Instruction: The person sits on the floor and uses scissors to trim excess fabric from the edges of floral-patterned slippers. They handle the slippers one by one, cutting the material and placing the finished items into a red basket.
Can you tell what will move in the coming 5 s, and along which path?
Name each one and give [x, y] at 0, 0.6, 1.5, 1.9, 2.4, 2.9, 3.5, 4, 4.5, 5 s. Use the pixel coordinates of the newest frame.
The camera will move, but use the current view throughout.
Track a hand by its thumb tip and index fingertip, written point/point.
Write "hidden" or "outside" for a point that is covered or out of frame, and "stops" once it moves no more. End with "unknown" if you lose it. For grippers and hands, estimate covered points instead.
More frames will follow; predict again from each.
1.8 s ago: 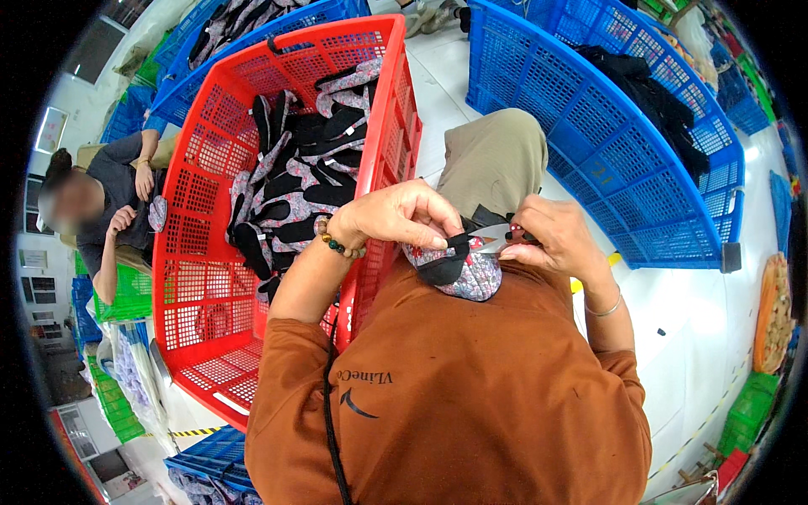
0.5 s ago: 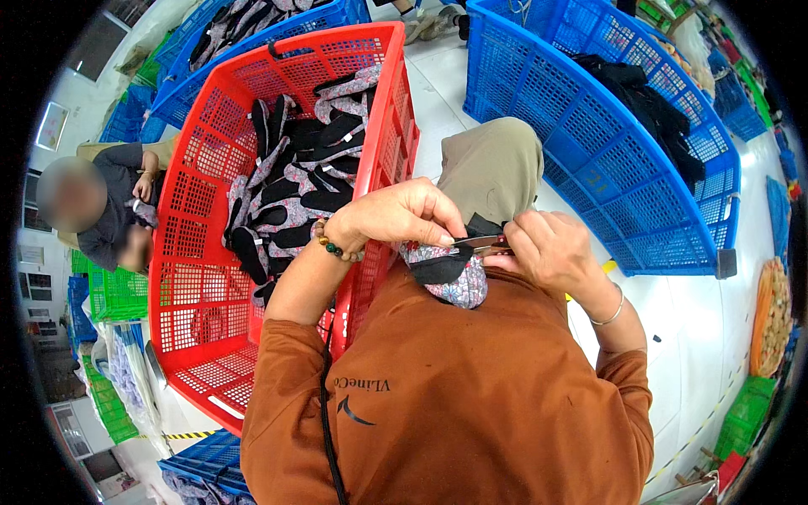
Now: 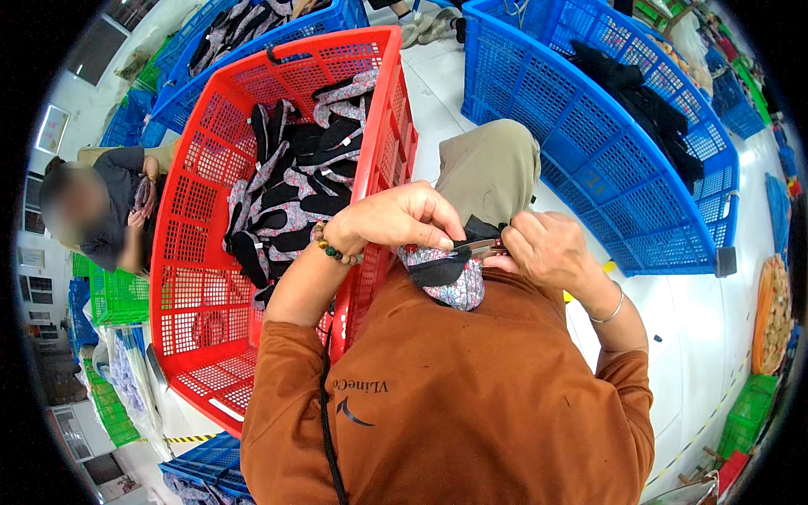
red-handled thread scissors: [492, 246] [517, 216] [512, 194] [506, 210] [516, 216] [520, 197] [529, 198] [526, 200] [516, 204] [538, 182]
floral slipper with black sole: [446, 274] [448, 274] [458, 236] [441, 228] [450, 213] [456, 203] [460, 214] [455, 219] stops
left hand: [449, 251]/[459, 250] [446, 257]/[458, 251] [444, 219]/[461, 203] [444, 242]/[451, 219] [462, 215]/[465, 196] [467, 226]/[486, 205] [483, 188]/[503, 182] [470, 199]/[481, 193] stops
right hand: [489, 262]/[523, 247] [500, 241]/[514, 225] [481, 225]/[493, 200] [497, 232]/[511, 214] [495, 241]/[515, 219] [490, 217]/[524, 199] [511, 209]/[513, 192] [501, 211]/[504, 199] [488, 206]/[497, 195] [524, 176]/[521, 182]

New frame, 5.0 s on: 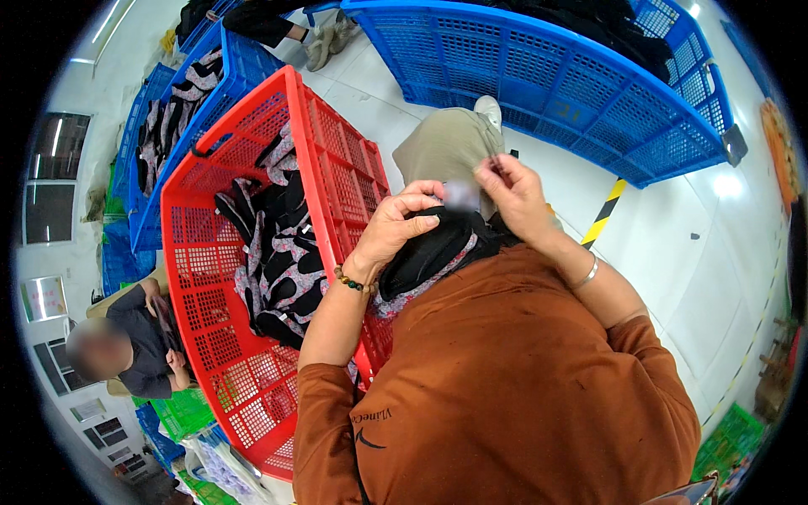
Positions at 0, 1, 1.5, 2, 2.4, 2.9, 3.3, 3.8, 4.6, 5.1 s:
red-handled thread scissors: [497, 170] [476, 213] [478, 215] [490, 196] [466, 206] [460, 220] [464, 219] [484, 202] [467, 179] [482, 151]
floral slipper with black sole: [427, 256] [429, 253] [425, 256] [425, 255] [424, 254] [421, 255] [417, 250] [418, 247] [411, 206] [398, 219]
right hand: [478, 173]/[479, 179] [474, 229]/[503, 216] [480, 229]/[506, 216] [484, 214]/[509, 206] [474, 214]/[482, 206] [464, 227]/[471, 215] [464, 237]/[483, 216] [475, 215]/[489, 201] [448, 205]/[441, 201] [455, 182]/[455, 175]

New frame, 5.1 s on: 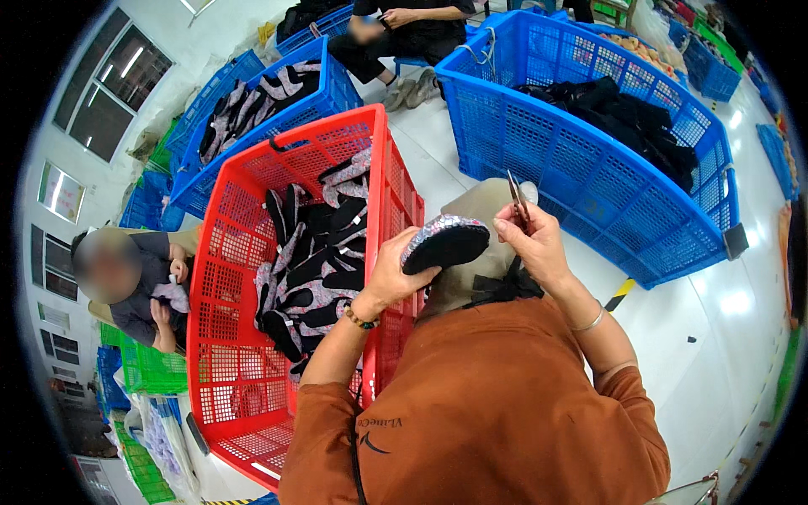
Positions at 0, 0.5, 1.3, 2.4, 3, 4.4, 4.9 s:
red-handled thread scissors: [520, 206] [501, 213] [498, 201] [508, 210] [513, 217] [689, 336] hidden
floral slipper with black sole: [446, 244] [414, 253] [449, 261] hidden hidden hidden hidden
floral slipper with black sole: hidden hidden hidden [360, 292] [353, 297] [281, 278] [414, 236]
bunch of floral slippers: hidden hidden hidden [376, 322] [373, 316] [357, 251] [481, 255]
left hand: [436, 270]/[437, 239] [404, 260]/[420, 228] [450, 293]/[451, 264] [349, 321]/[350, 326] [360, 303]/[360, 301] [268, 305]/[285, 280] [391, 243]/[404, 240]
right hand: [497, 222]/[498, 219] [475, 227]/[481, 222] [474, 221]/[475, 198] [495, 218]/[493, 223] [498, 223]/[497, 230] [628, 368]/[632, 332] [673, 490]/[710, 459]

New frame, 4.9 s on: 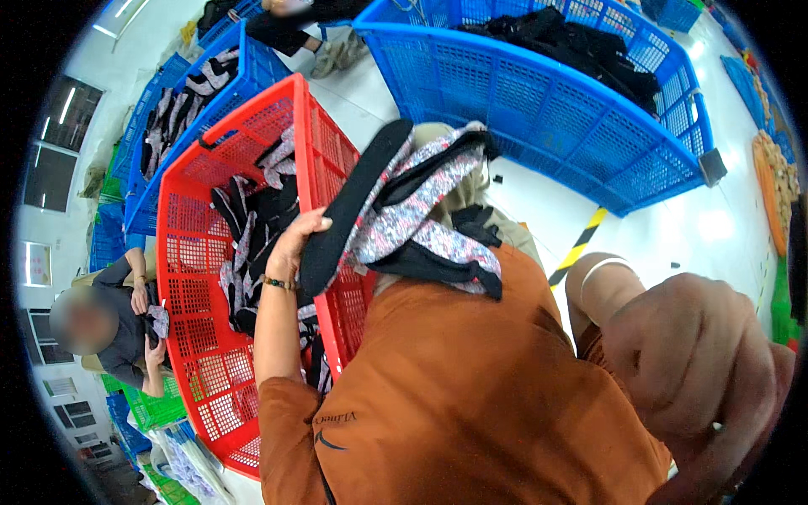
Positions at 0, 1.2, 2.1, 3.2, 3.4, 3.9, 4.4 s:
red-handled thread scissors: hidden [467, 180] [414, 170] [439, 152] [428, 185] [431, 144] [496, 73]
floral slipper with black sole: [353, 206] [355, 222] [365, 188] [370, 225] [370, 228] [386, 219] [387, 218]
bunch of floral slippers: [427, 215] [403, 253] stops
left hand: [330, 219]/[347, 212] [367, 230]/[343, 183] [363, 210]/[368, 170] [363, 201]/[372, 209] [368, 196]/[380, 203] [385, 193]/[390, 200] [379, 198]/[381, 208]
right hand: [679, 501]/[723, 479] [456, 196]/[467, 177] [412, 191]/[407, 162] [416, 175]/[427, 171] [406, 210]/[418, 190] [412, 172]/[421, 189] [489, 87]/[503, 85]

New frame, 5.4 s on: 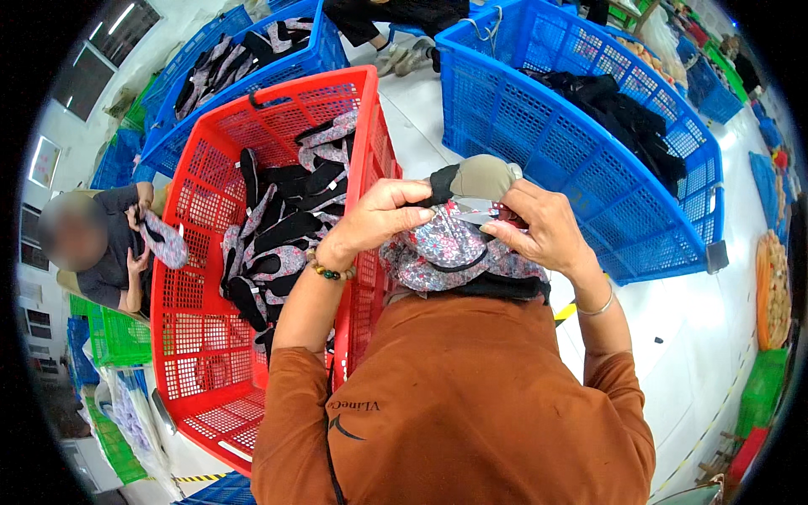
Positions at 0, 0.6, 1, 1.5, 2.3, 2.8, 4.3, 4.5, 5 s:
red-handled thread scissors: [492, 213] [480, 213] [491, 216] [488, 219] [489, 223] [492, 226] [498, 175] [484, 219] [449, 223]
floral slipper with black sole: [444, 236] [432, 246] [436, 247] [434, 248] [435, 250] [439, 252] [422, 247] [416, 245] [414, 248]
left hand: [434, 218]/[449, 207] [431, 220]/[427, 226] [435, 223]/[436, 217] [440, 225]/[447, 210] [445, 220]/[454, 216] [450, 224]/[457, 223] [425, 246]/[431, 226] [412, 244]/[423, 221] [407, 245]/[414, 219]
right hand: [485, 230]/[513, 218] [472, 231]/[497, 219] [485, 235]/[510, 219] [485, 233]/[511, 214] [486, 237]/[512, 220] [490, 239]/[516, 226] [489, 182]/[497, 176] [475, 229]/[494, 216] [445, 241]/[468, 229]

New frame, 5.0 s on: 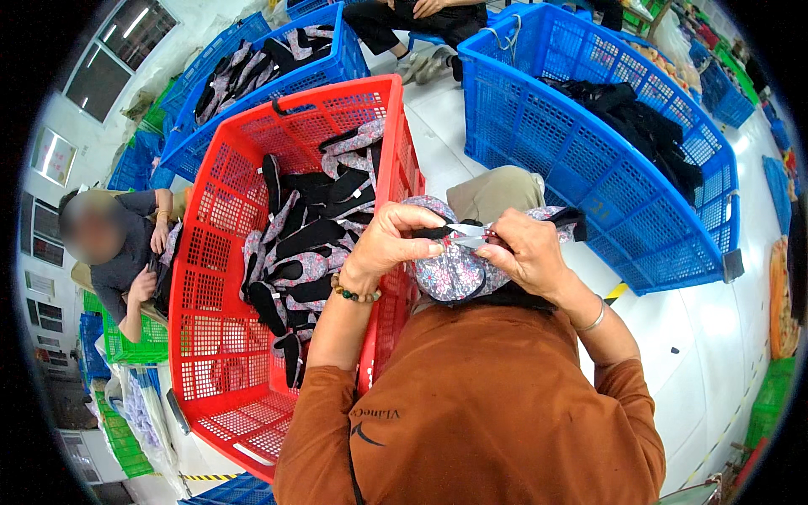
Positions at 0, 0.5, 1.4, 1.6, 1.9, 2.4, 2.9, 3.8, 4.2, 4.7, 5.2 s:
red-handled thread scissors: [480, 235] [495, 219] [512, 238] [511, 232] [512, 223] [555, 225] [525, 189] [500, 222] [516, 203] [500, 221] [504, 229]
floral slipper with black sole: [446, 259] [447, 259] [477, 258] [483, 256] [492, 255] [489, 221] [458, 253] [449, 276] [449, 266] [448, 283] [451, 287]
left hand: [439, 256]/[446, 230] [442, 258]/[450, 233] [460, 254]/[466, 237] [475, 248]/[478, 230] [477, 246]/[480, 231] [453, 233]/[452, 212] [452, 244]/[446, 208] [471, 225]/[480, 206] [471, 216]/[476, 208] [477, 242]/[473, 237] [483, 246]/[491, 235]
right hand: [475, 253]/[497, 241] [486, 232]/[506, 227] [510, 258]/[543, 239] [511, 251]/[542, 230] [516, 240]/[548, 228] [517, 242]/[545, 202] [501, 211]/[504, 173] [497, 236]/[502, 203] [499, 224]/[490, 207] [485, 242]/[487, 232] [507, 238]/[508, 229]

